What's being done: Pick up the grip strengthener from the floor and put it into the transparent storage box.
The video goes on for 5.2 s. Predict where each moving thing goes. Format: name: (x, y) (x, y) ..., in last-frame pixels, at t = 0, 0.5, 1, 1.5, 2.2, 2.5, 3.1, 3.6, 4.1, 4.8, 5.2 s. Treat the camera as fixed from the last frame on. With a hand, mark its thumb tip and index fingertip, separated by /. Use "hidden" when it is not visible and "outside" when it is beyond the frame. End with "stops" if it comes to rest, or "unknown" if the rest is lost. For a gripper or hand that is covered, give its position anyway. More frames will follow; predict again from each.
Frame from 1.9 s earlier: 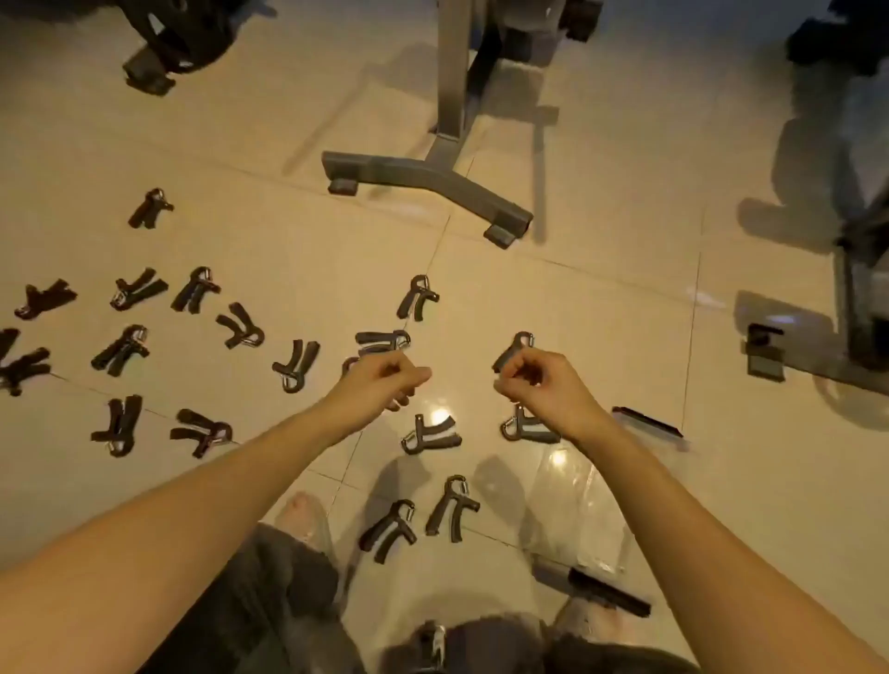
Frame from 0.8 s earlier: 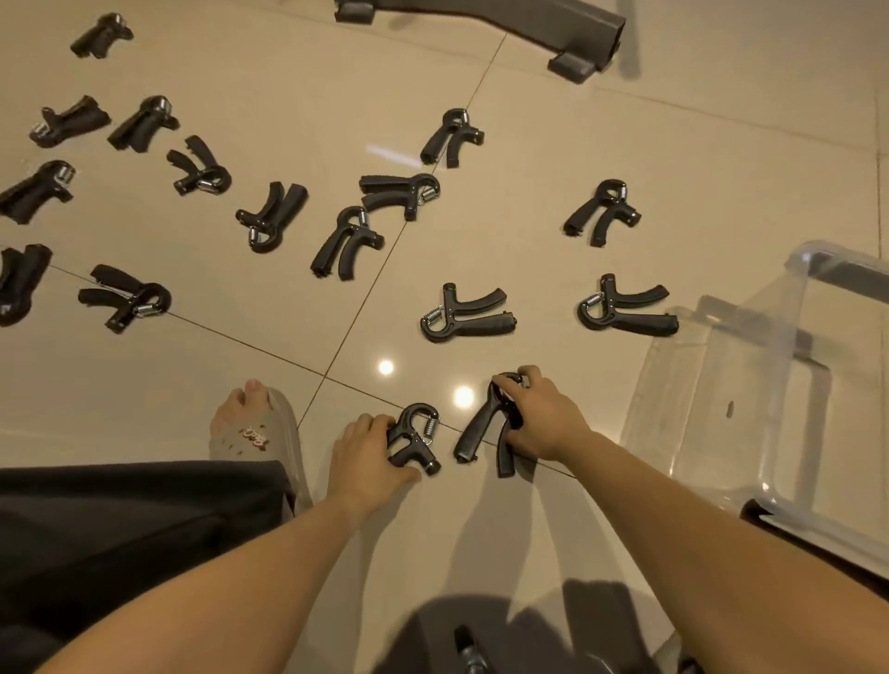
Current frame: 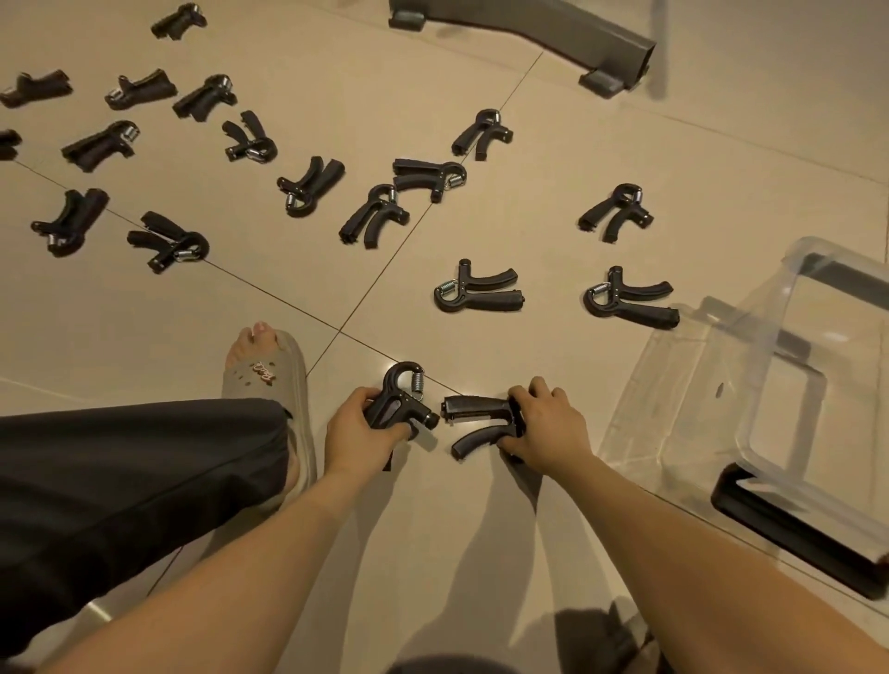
black grip strengthener: (493, 420) (650, 242) outside outside (775, 361) (765, 362) (783, 353) stops
black grip strengthener: (397, 406) (512, 143) outside outside (820, 228) (807, 227) (827, 217) (859, 233) (874, 233) (867, 283) (872, 311)
left hand: (411, 427)/(387, 395) (510, 206)/(477, 153) outside (796, 106)/(829, 37) (766, 259)/(788, 231) (752, 259)/(779, 230) (774, 251)/(801, 221) (818, 227)/(809, 226) (805, 215)/(802, 215) (817, 256)/(846, 244) (822, 275)/(844, 242)
right hand: (499, 439)/(513, 403) (627, 276)/(663, 212) (848, 144)/outside outside (770, 380)/(801, 368) (758, 381)/(788, 367) outside/(880, 280) outside/(888, 241) outside (836, 301)/(842, 270) (843, 326)/(857, 291)

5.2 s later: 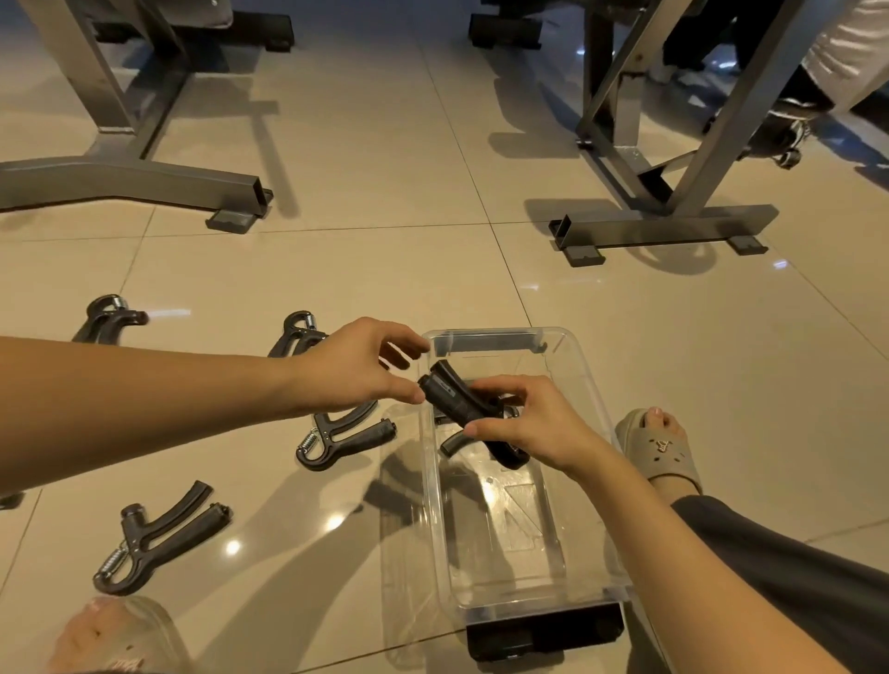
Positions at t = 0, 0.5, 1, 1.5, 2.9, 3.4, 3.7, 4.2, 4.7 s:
black grip strengthener: (472, 413) (481, 454) (487, 462) (484, 461) (500, 469) stops
black grip strengthener: (340, 436) hidden hidden hidden (327, 415) (328, 421) (318, 415) (370, 350) (534, 408)
black grip strengthener: (296, 335) (296, 335) (296, 335) (296, 335) (292, 335) (279, 353) (253, 353) (273, 272) (402, 350)
left hand: (425, 399)/(431, 352) (438, 456)/(420, 361) (437, 457)/(423, 360) (433, 455)/(424, 353) (312, 365)/(281, 352) (292, 393)/(258, 365) (267, 385)/(233, 361) (280, 318)/(248, 275) (392, 391)/(376, 347)
right hand: (467, 429)/(464, 386) (486, 482)/(481, 444) (496, 484)/(507, 437) (491, 476)/(509, 447) (340, 433)/(349, 412) (345, 440)/(349, 415) (327, 435)/(348, 403) (360, 368)/(400, 343) (516, 431)/(541, 389)

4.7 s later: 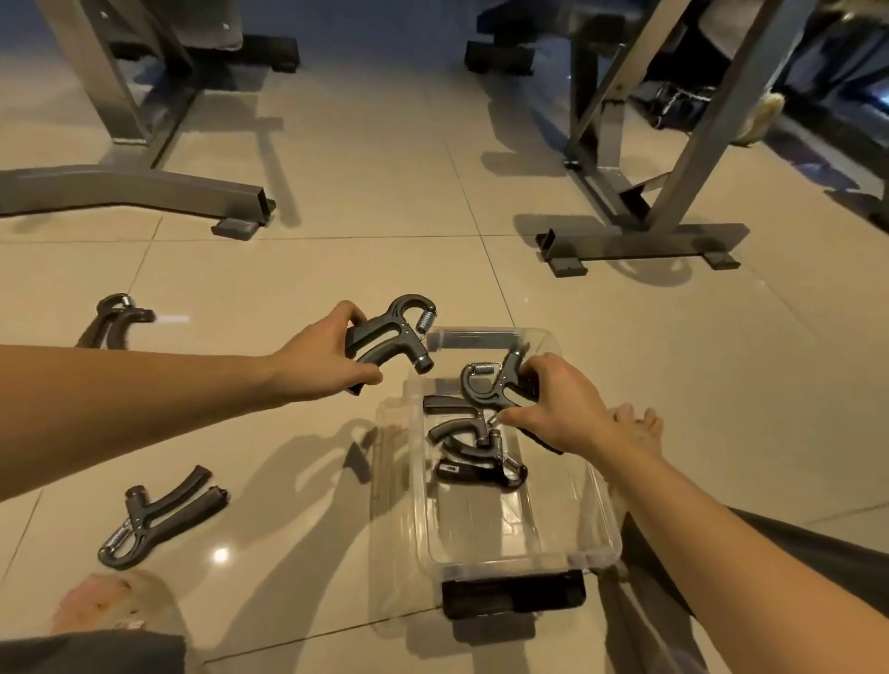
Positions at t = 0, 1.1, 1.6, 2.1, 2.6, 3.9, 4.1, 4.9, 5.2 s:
black grip strengthener: (506, 388) (471, 524) (470, 524) (475, 521) (475, 521) hidden hidden hidden hidden
black grip strengthener: (390, 338) (440, 385) (441, 386) (448, 352) (466, 381) (467, 518) (466, 521) (479, 523) (479, 523)
left hand: (381, 375)/(367, 335) (422, 418)/(421, 377) (423, 419)/(422, 375) (446, 389)/(425, 344) (458, 318)/(455, 326) (428, 450)/(423, 360) (428, 450)/(425, 359) (297, 377)/(301, 336) (65, 379)/(68, 345)
right hand: (493, 414)/(516, 377) (485, 536)/(474, 503) (493, 526)/(482, 521) (487, 366)/(478, 375) (497, 350)/(485, 360) (488, 548)/(477, 502) (491, 538)/(473, 498) (389, 359)/(397, 345) (199, 395)/(209, 376)

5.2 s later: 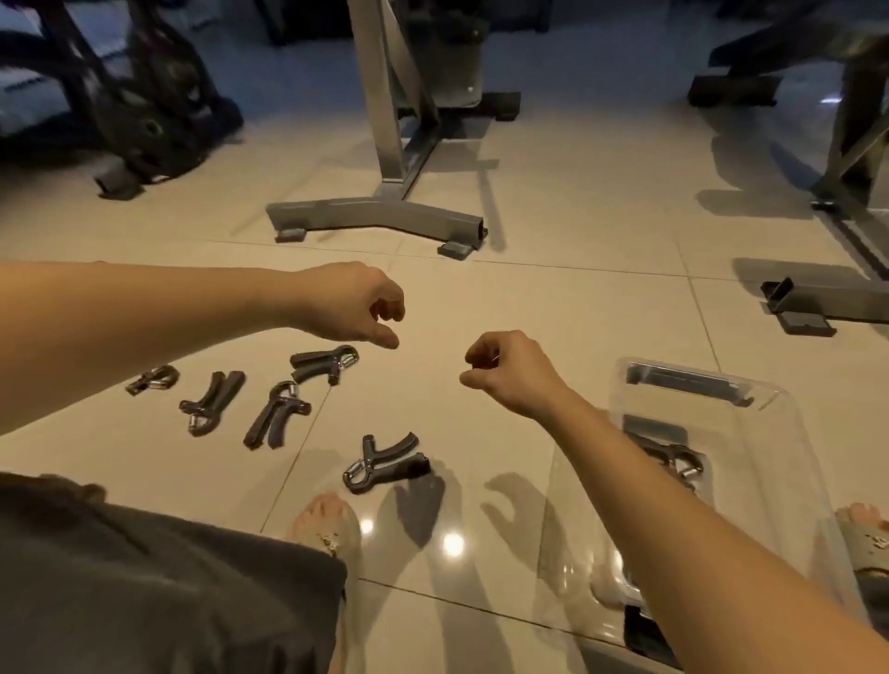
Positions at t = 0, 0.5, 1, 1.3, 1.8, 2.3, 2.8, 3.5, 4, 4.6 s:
black grip strengthener: (383, 463) (375, 461) (385, 454) (384, 429) (423, 369) (562, 310) (694, 355) (704, 426) (666, 455) (664, 475)
black grip strengthener: (276, 413) (276, 413) (286, 405) (292, 410) (327, 367) (475, 293) (598, 343) (627, 384) (622, 396) (632, 410)
left hand: (402, 342)/(401, 320) (277, 421)/(270, 402) (298, 421)/(271, 414) (302, 420)/(276, 410) (326, 386)/(317, 357) (473, 314)/(468, 277) (599, 367)/(585, 324) (623, 406)/(617, 366) (615, 421)/(612, 381) (624, 433)/(623, 393)
right hand: (463, 375)/(468, 362) (378, 474)/(379, 445) (387, 469)/(393, 448) (383, 453)/(396, 431) (420, 389)/(434, 369) (564, 340)/(584, 313) (697, 387)/(708, 353) (692, 453)/(718, 430) (650, 473)/(678, 463) (687, 473)/(694, 452)

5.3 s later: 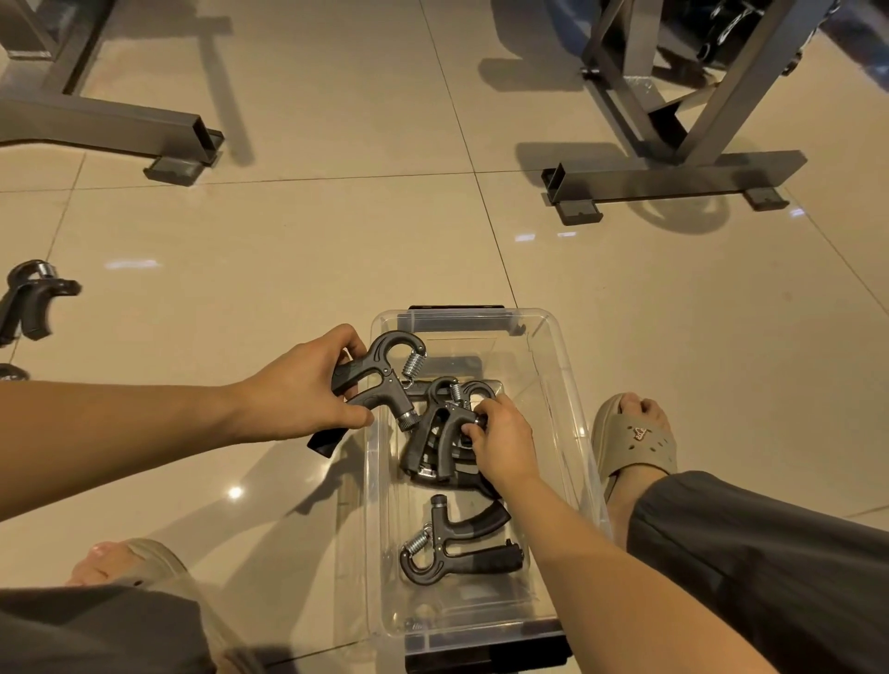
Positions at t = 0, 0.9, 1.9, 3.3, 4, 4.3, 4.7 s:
black grip strengthener: (444, 428) (451, 403) (447, 409) stops
black grip strengthener: (376, 382) (366, 383) (431, 375) (456, 403) (455, 459) stops
left hand: (373, 417)/(362, 364) (363, 417)/(351, 367) (398, 365)/(402, 372) (442, 447)/(429, 376) (400, 474)/(391, 337) (401, 474)/(392, 336) (388, 470)/(378, 343)
right hand: (470, 424)/(475, 420) (456, 427)/(474, 433) (477, 353)/(477, 364) (465, 441)/(464, 367) (461, 490)/(467, 433) (463, 490)/(470, 439) (462, 467)/(474, 422)

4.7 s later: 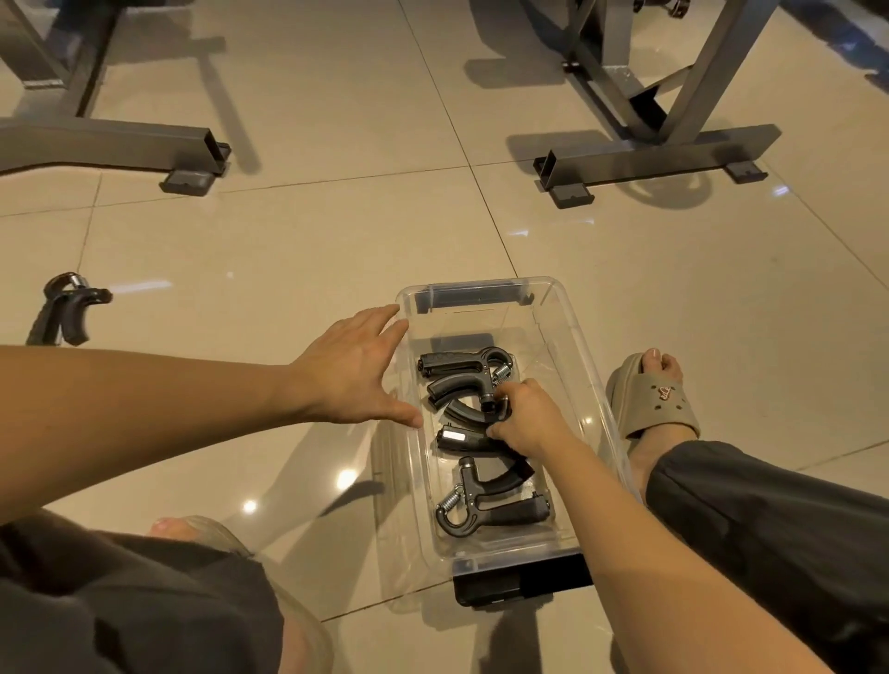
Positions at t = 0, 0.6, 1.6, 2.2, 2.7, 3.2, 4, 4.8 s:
black grip strengthener: (475, 428) hidden hidden hidden hidden hidden hidden outside
black grip strengthener: (52, 392) (52, 392) (52, 392) (60, 411) (53, 422) outside outside (87, 495)
black grip strengthener: (67, 307) (67, 307) (67, 307) (66, 308) (94, 310) (89, 340) outside (300, 343)
left hand: (428, 420)/(407, 315) outside outside outside outside outside outside outside
right hand: (487, 429)/(494, 389) (96, 414)/(144, 378) outside (15, 347)/(48, 330) (61, 338)/(89, 301) (77, 371)/(92, 346) outside outside/(322, 445)

